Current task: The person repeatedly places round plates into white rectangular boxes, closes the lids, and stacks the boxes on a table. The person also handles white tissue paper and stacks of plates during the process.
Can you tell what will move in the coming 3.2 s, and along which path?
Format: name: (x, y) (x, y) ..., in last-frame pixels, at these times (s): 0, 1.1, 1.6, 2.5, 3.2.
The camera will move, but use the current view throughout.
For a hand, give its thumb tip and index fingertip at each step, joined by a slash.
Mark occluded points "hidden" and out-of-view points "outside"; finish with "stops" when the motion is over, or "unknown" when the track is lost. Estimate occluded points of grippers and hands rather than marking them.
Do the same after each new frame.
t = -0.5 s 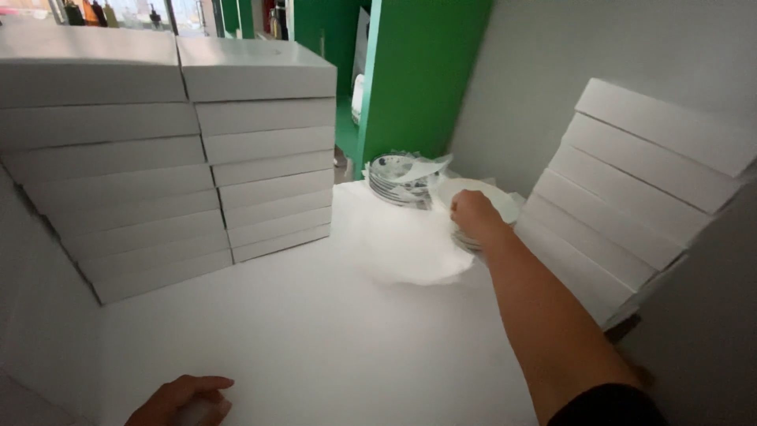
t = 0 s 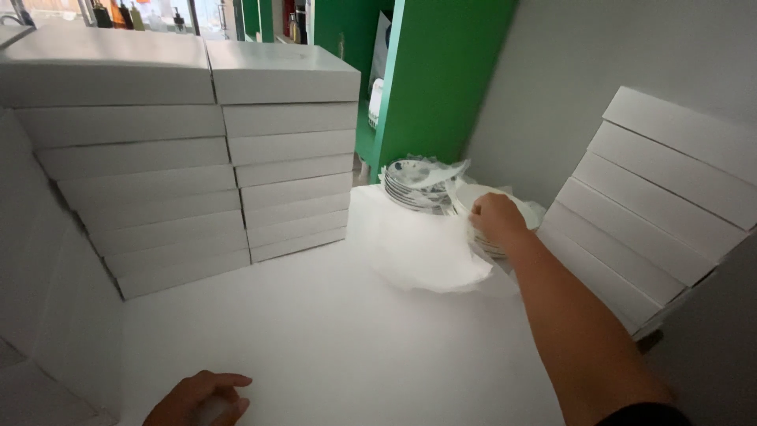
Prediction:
round white plate with tissue paper: (497, 206) (486, 208) (486, 209) (483, 207) (504, 120)
right hand: (479, 218)/(481, 227) (487, 210)/(492, 220) (470, 205)/(488, 220) (482, 213)/(485, 208) (512, 137)/(527, 145)

